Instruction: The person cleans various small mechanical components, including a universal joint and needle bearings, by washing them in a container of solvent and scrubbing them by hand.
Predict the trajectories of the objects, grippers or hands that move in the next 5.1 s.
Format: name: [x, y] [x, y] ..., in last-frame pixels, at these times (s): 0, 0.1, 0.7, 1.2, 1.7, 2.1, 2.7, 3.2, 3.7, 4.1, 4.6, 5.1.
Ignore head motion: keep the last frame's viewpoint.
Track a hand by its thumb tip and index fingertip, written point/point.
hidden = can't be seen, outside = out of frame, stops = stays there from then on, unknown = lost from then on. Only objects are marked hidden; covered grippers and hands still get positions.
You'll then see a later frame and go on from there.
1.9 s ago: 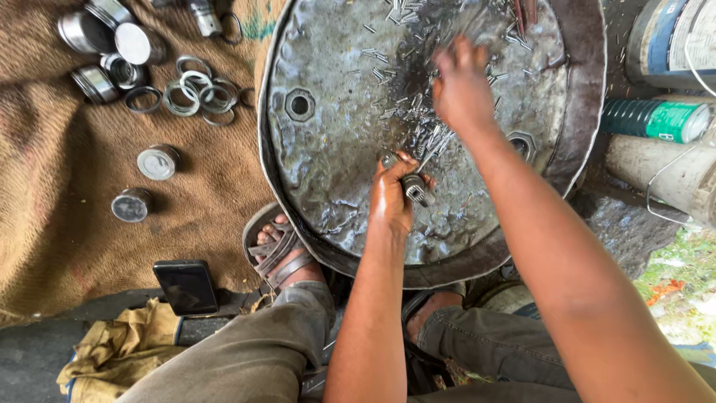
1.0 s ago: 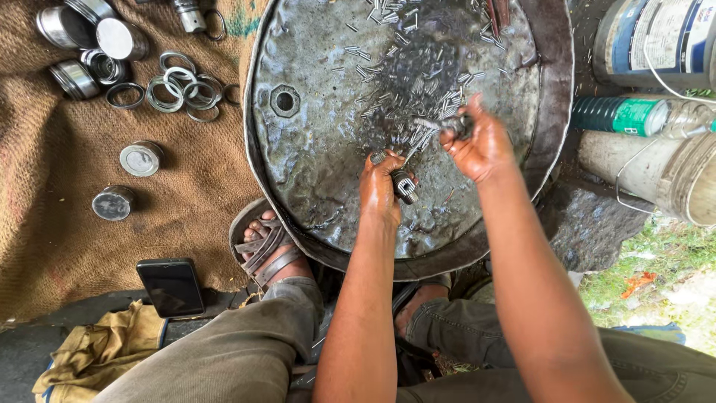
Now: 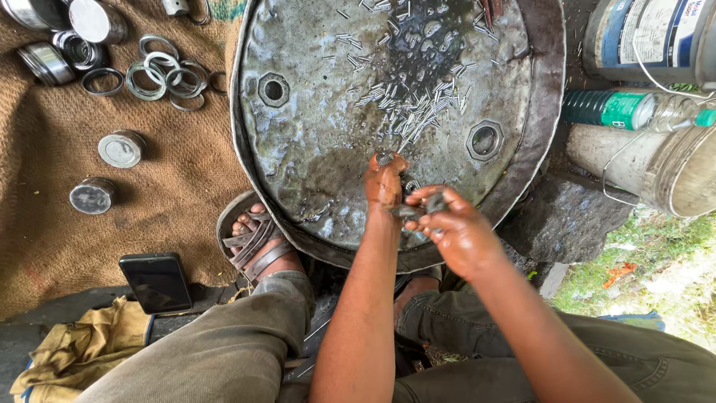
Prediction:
steel universal joint cross: [403, 182] [402, 182] [400, 182] [399, 182] [402, 179] [390, 166] [399, 164] [398, 145] [397, 142] [404, 140] [390, 155] [380, 141]
small grey rag: [425, 206] [417, 206] [458, 225] [451, 231] [445, 194] hidden hidden hidden [426, 92] [398, 115] [408, 85] [416, 60]
left hand: [403, 163]/[397, 156] [399, 158]/[393, 153] [399, 161]/[394, 154] [399, 160]/[395, 151] [401, 160]/[397, 148] [398, 150]/[405, 156] [416, 160]/[408, 149] [412, 152]/[414, 145] [414, 149]/[413, 138] [399, 147]/[399, 137] [401, 136]/[390, 123] [407, 144]/[395, 129]
right hand: [424, 218]/[423, 199] [404, 222]/[409, 200] [448, 193]/[438, 197] [443, 213]/[425, 197] [444, 187]/[437, 175] [402, 141]/[401, 115] [407, 59]/[414, 22] [430, 77]/[415, 61] [423, 105]/[424, 91] [396, 127]/[405, 118] [421, 67]/[414, 35] [425, 62]/[416, 40]

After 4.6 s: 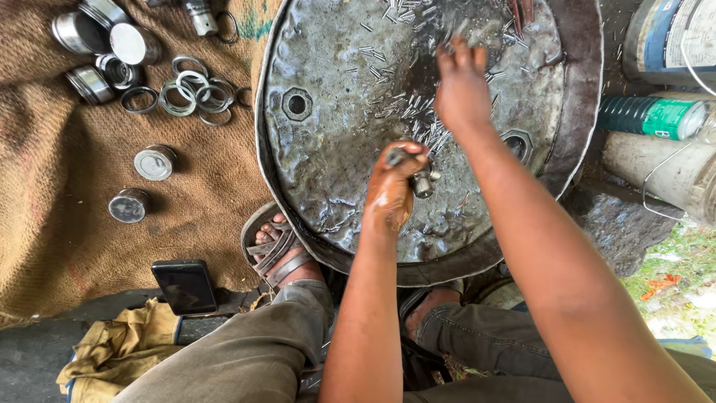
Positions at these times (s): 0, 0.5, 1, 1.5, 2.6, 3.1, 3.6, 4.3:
steel universal joint cross: [415, 174] [406, 160] [422, 154] [440, 178] [444, 175] [468, 184] [458, 187] outside
small grey rag: [435, 102] [445, 75] [459, 105] [531, 229] [507, 237] hidden hidden hidden
left hand: [427, 156]/[416, 142] [433, 164]/[421, 148] [446, 173]/[436, 141] [438, 190]/[450, 170] [440, 196]/[455, 169] [469, 196]/[477, 174] [473, 198]/[459, 166] outside/[683, 401]
right hand: [450, 83]/[443, 51] [454, 77]/[445, 55] [459, 106]/[455, 91] [508, 221]/[510, 216] [495, 219]/[479, 206] [488, 167]/[481, 150] [484, 155]/[479, 149] outside/[632, 361]

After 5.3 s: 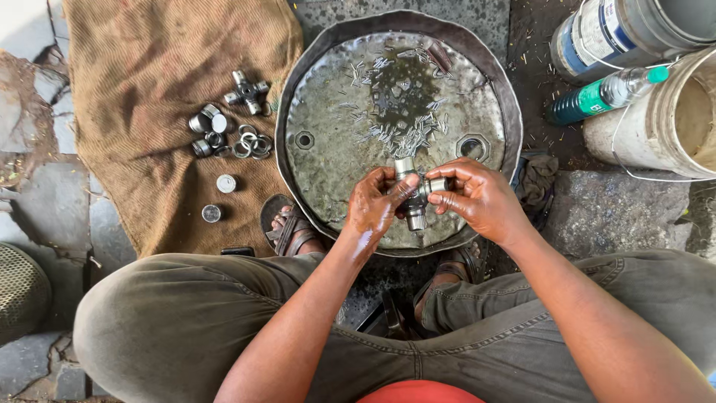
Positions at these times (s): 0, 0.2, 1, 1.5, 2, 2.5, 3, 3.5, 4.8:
steel universal joint cross: [415, 194] [418, 190] [423, 205] [426, 200] [429, 204] [435, 205] [493, 163] [459, 154] [240, 96]
left hand: [415, 178]/[406, 182] [399, 172]/[410, 168] [407, 187]/[414, 183] [408, 188]/[413, 179] [416, 196]/[416, 179] [415, 193]/[417, 181] [378, 145]/[383, 142] [406, 195]/[391, 187] [400, 202]/[399, 205]
right hand: [434, 199]/[429, 180] [440, 192]/[433, 174] [416, 209]/[432, 206] [422, 201]/[433, 206] [433, 204]/[419, 197] [428, 205]/[422, 199] [465, 171]/[439, 156] [432, 170]/[448, 164] [414, 149]/[418, 143]

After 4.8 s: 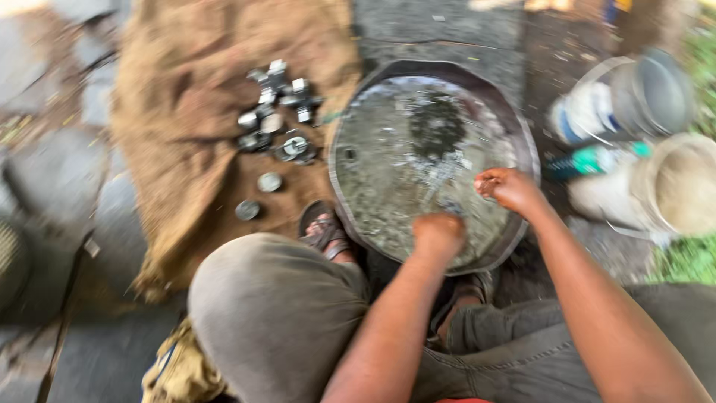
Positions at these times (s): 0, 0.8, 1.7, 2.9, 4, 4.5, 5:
pile of needle bearings: [442, 166] [442, 166] [442, 166] [442, 166] [445, 145] [451, 139] [437, 151]
flat reddish-brown strip: [472, 109] [472, 109] [514, 195] [510, 176] stops
left hand: [453, 229]/[450, 232] [450, 203]/[448, 197] [441, 207]/[432, 202] [431, 155]/[415, 130] [450, 131]/[456, 113] [448, 127]/[450, 110] [452, 139]/[452, 125]
right hand: [476, 184]/[478, 180] [494, 147]/[495, 151] [516, 209]/[519, 202] [437, 176]/[472, 163] [450, 149]/[462, 124] [467, 150]/[493, 135] [425, 158]/[435, 142]

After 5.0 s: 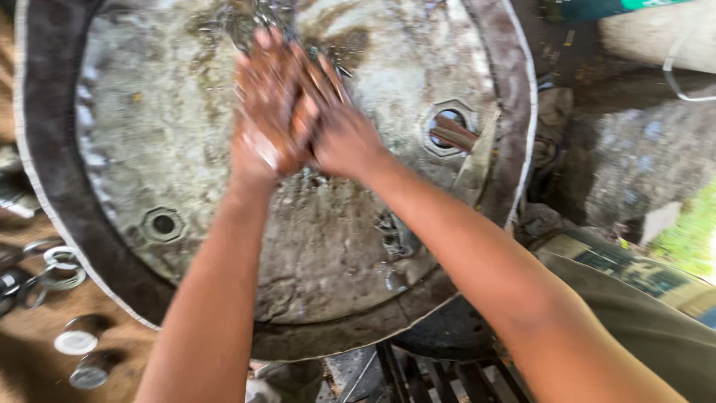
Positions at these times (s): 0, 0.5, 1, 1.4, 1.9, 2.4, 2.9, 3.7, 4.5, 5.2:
pile of needle bearings: [304, 106] [295, 92] [299, 98] [318, 160] [328, 193] [337, 195] [329, 191] [332, 182] [312, 131] [302, 105]
left hand: [311, 99]/[291, 49] [305, 63]/[280, 7] [301, 63]/[263, 6] [326, 126]/[291, 77] [341, 152]/[313, 99] [351, 187]/[313, 134] [344, 184]/[301, 121] [306, 127]/[261, 73] [311, 105]/[280, 45] [308, 98]/[272, 36]
right hand: [293, 147]/[290, 92] [308, 102]/[295, 32] [281, 90]/[275, 30] [311, 148]/[293, 112] [307, 166]/[294, 120] [327, 208]/[309, 166] [336, 191]/[306, 162] [343, 141]/[368, 73] [323, 117]/[297, 54] [326, 111]/[304, 72]

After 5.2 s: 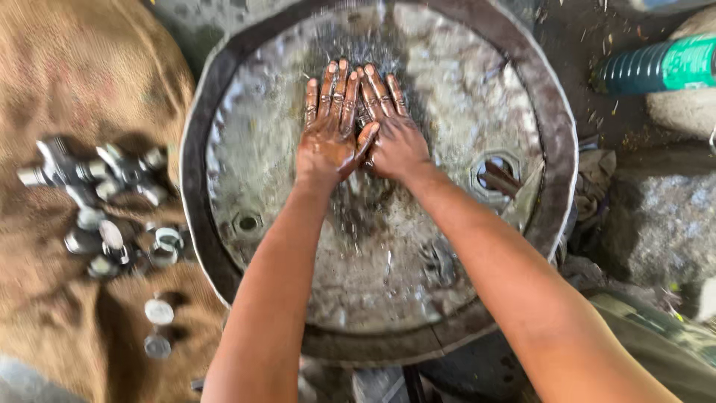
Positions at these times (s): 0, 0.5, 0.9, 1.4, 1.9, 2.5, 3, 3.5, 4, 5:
small grey rag: [440, 261] [440, 261] [440, 261] [453, 229] [466, 196] hidden hidden hidden [457, 101] [457, 101]
pile of needle bearings: [364, 129] [353, 147] [378, 207] [375, 211] [388, 197] [383, 202] [377, 188] [377, 188] [381, 196] [341, 166]
left hand: [375, 121]/[354, 70] [364, 111]/[345, 68] [378, 200]/[362, 155] [365, 195]/[356, 158] [369, 198]/[359, 160] [390, 189]/[369, 146] [315, 129]/[315, 88] [353, 239]/[348, 216] [382, 164]/[352, 120] [340, 172]/[306, 129]
right hand: [383, 135]/[370, 102] [347, 128]/[344, 100] [374, 214]/[366, 178] [391, 233]/[376, 202] [457, 210]/[457, 184] [371, 211]/[369, 166] [370, 82]/[347, 63] [468, 221]/[468, 212] [374, 228]/[391, 166] [326, 158]/[316, 105]

